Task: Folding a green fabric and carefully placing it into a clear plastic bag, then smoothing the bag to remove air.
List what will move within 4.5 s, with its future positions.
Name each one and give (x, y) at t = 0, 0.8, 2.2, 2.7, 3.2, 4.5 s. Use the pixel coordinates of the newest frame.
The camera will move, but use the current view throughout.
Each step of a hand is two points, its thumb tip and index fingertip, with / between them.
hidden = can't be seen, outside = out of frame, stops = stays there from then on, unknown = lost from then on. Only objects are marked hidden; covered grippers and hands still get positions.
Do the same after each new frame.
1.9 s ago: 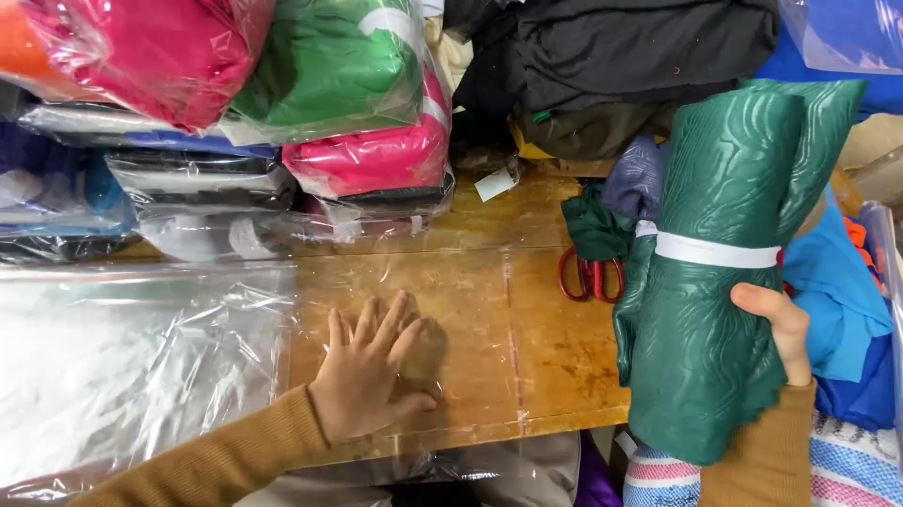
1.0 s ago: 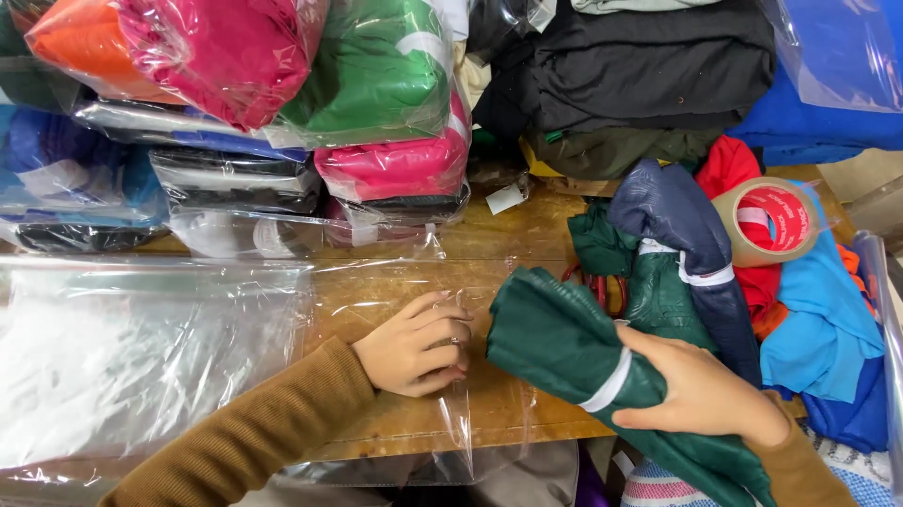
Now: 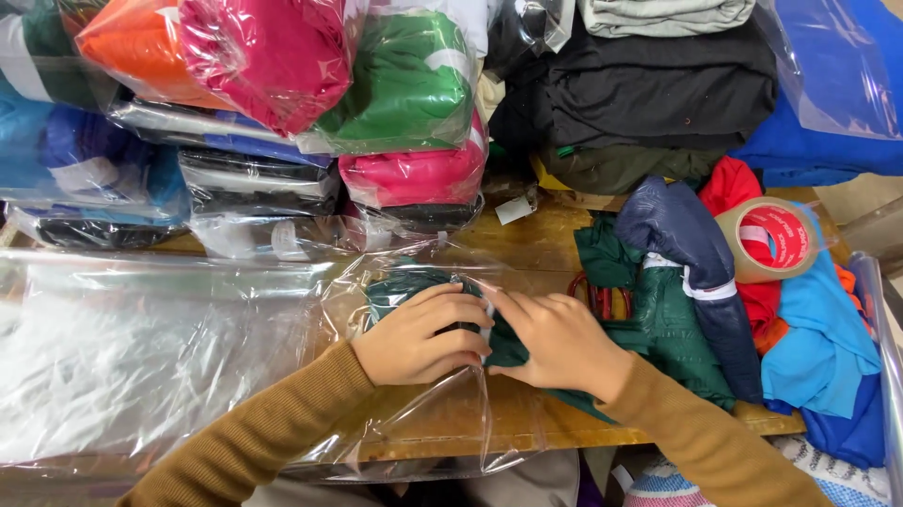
dark green fabric roll with white band: (494, 335) (397, 319) (481, 367) (612, 355) (534, 312) (536, 313)
clear plastic bag: (423, 355) (387, 341) (460, 363) (584, 345) (534, 318) (523, 313)
left hand: (481, 359)/(485, 349) (478, 345)/(493, 346) outside/(566, 402) (590, 490)/(674, 417) (430, 423)/(444, 394) (445, 390)/(452, 381)
right hand: (488, 374)/(486, 295) (461, 404)/(472, 298) (544, 406)/(539, 357) (659, 407)/(664, 379) (532, 417)/(547, 386) (515, 399)/(481, 365)

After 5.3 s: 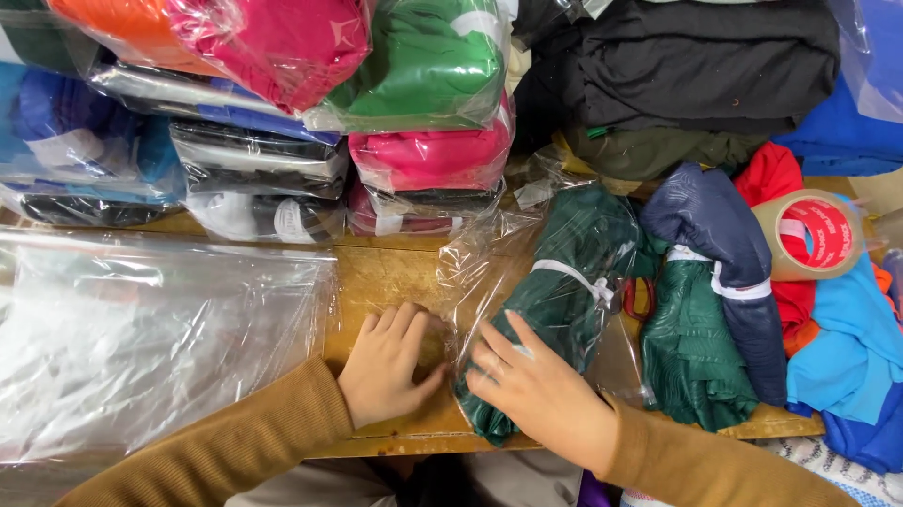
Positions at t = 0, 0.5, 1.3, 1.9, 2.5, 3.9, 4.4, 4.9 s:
dark green fabric roll with white band: (557, 303) (559, 307) (567, 313) (568, 313) (563, 297) (555, 293) (558, 303) (531, 292)
left hand: (447, 367)/(437, 332) (444, 403)/(454, 355) (473, 400)/(452, 348) (477, 388)/(456, 372) (479, 394)/(457, 383) (467, 378)/(447, 368) (470, 402)/(451, 407) (480, 433)/(455, 420)
right hand: (497, 386)/(477, 373) (515, 386)/(485, 381) (506, 410)/(488, 359) (511, 397)/(479, 375) (509, 386)/(500, 391) (496, 364)/(470, 352) (509, 409)/(489, 398) (490, 407)/(496, 397)

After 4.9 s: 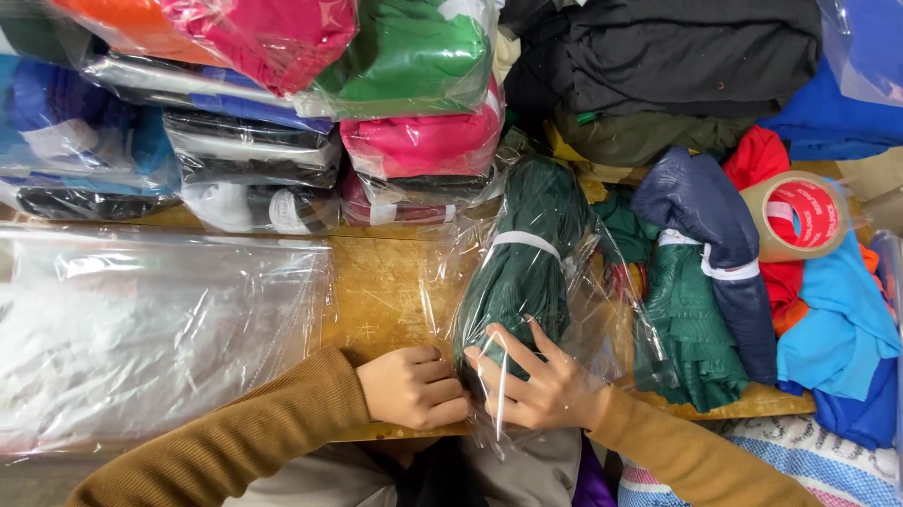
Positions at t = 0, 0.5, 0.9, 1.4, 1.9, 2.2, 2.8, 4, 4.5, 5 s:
dark green fabric roll with white band: (522, 275) (520, 271) (520, 267) (518, 262) (511, 258) (514, 256) (520, 260) (550, 274) (578, 269) (575, 291)
clear plastic bag: (533, 289) (527, 287) (527, 284) (528, 278) (523, 279) (528, 277) (540, 285) (553, 295) (558, 294) (549, 300)
left hand: (475, 413)/(449, 401) (464, 386)/(449, 392) (461, 387)/(447, 392) (455, 385)/(442, 388) (448, 384)/(437, 388) (452, 383)/(436, 387) (461, 390)/(446, 391) (474, 399)/(491, 396) (474, 393)/(488, 393) (478, 400)/(490, 401)
right hand: (483, 386)/(490, 377) (475, 374)/(474, 367) (473, 354)/(460, 346) (461, 387)/(459, 364) (454, 379)/(467, 369) (460, 355)/(469, 355) (475, 361)/(476, 352) (566, 327)/(601, 283) (550, 339)/(615, 288) (576, 360)/(630, 307)

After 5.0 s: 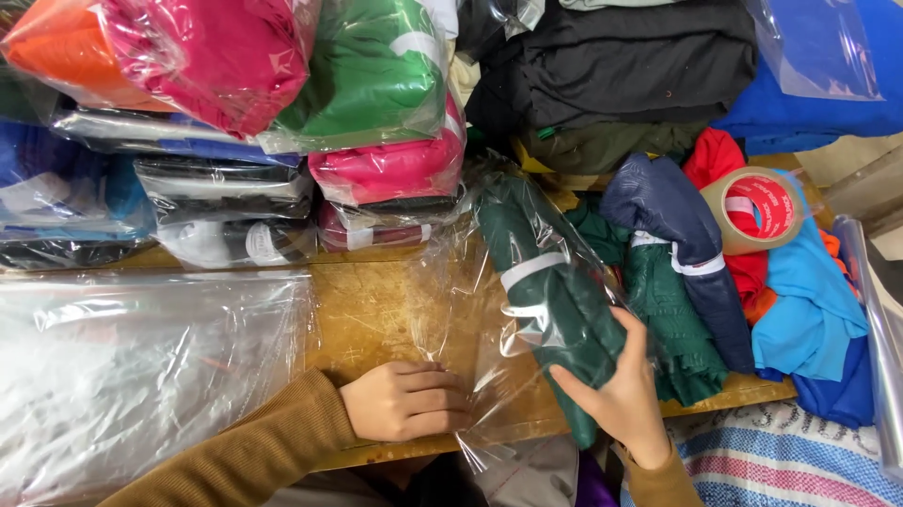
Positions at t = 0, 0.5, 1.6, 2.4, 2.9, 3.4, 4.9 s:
dark green fabric roll with white band: (550, 299) (548, 315) (517, 291) (504, 277) (496, 268) (515, 279) (535, 336)
clear plastic bag: (525, 310) (534, 323) (528, 309) (523, 299) (520, 292) (541, 293) (564, 335)
left hand: (461, 416)/(474, 416) (477, 429)/(486, 419) (493, 368)/(497, 351) (486, 371)/(489, 348) (480, 371)/(486, 368) (558, 408)/(576, 417) (485, 352)/(490, 343)
right hand: (557, 367)/(605, 311) (539, 418)/(573, 373) (527, 347)/(511, 334) (508, 321)/(462, 308) (494, 311)/(460, 303) (540, 317)/(547, 303) (576, 382)/(591, 349)

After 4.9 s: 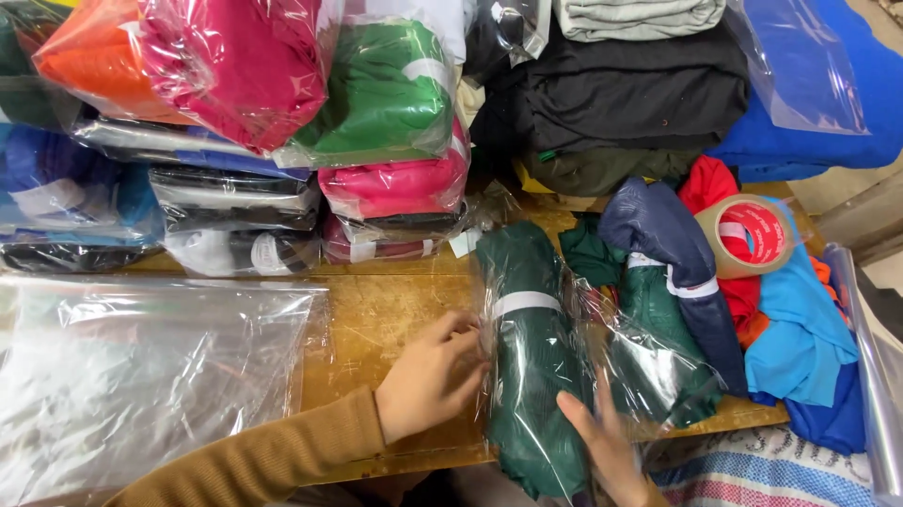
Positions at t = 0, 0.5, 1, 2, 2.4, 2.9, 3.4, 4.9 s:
crumpled tape wad with white label: (473, 228) (473, 228) (463, 217) (546, 113) (732, 209) (873, 294) (850, 274) (837, 275)
left hand: (485, 365)/(490, 356) (554, 356)/(537, 338) (561, 359)/(550, 338) (563, 363)/(547, 341) (516, 324)/(501, 330) (394, 328)/(375, 339) (398, 332)/(381, 338) (513, 456)/(541, 402)
right hand: (573, 399)/(588, 367) (588, 286)/(573, 273) (489, 206)/(495, 215) (608, 106)/(609, 118) (831, 194)/(804, 200) (896, 284)/outside (836, 277)/(856, 282) (617, 428)/(605, 404)

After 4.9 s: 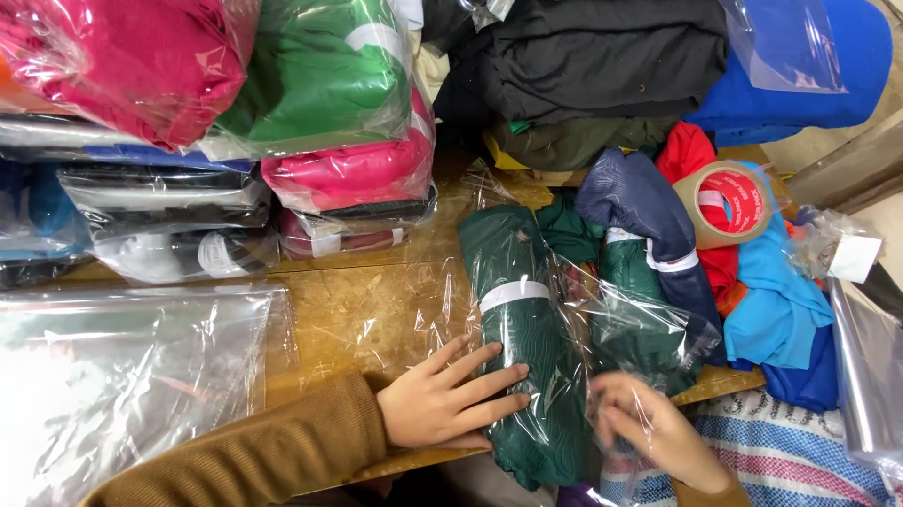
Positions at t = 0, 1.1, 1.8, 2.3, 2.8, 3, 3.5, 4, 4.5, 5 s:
dark green fabric roll with white band: (525, 338) (490, 311) (476, 297) (476, 303) (465, 297) (463, 297) (463, 300) (474, 304) (465, 298) (465, 296)
clear plastic bag: (543, 338) (518, 320) (501, 311) (497, 320) (488, 313) (485, 314) (489, 317) (500, 322) stops
left hand: (498, 455)/(525, 397) (507, 472)/(540, 404) (504, 435)/(534, 396) (455, 443)/(466, 389) (456, 443)/(485, 391) (457, 441)/(485, 393) (453, 445)/(485, 386) (447, 447)/(455, 344) (451, 438)/(454, 341) (452, 428)/(457, 344)
right hand: (601, 409)/(589, 386) (529, 438)/(525, 422) (506, 413)/(505, 398) (493, 425)/(485, 392) (476, 387)/(463, 366) (477, 400)/(462, 378) (481, 380)/(456, 351) (482, 428)/(496, 383) (469, 422)/(480, 354) (463, 414)/(480, 354)

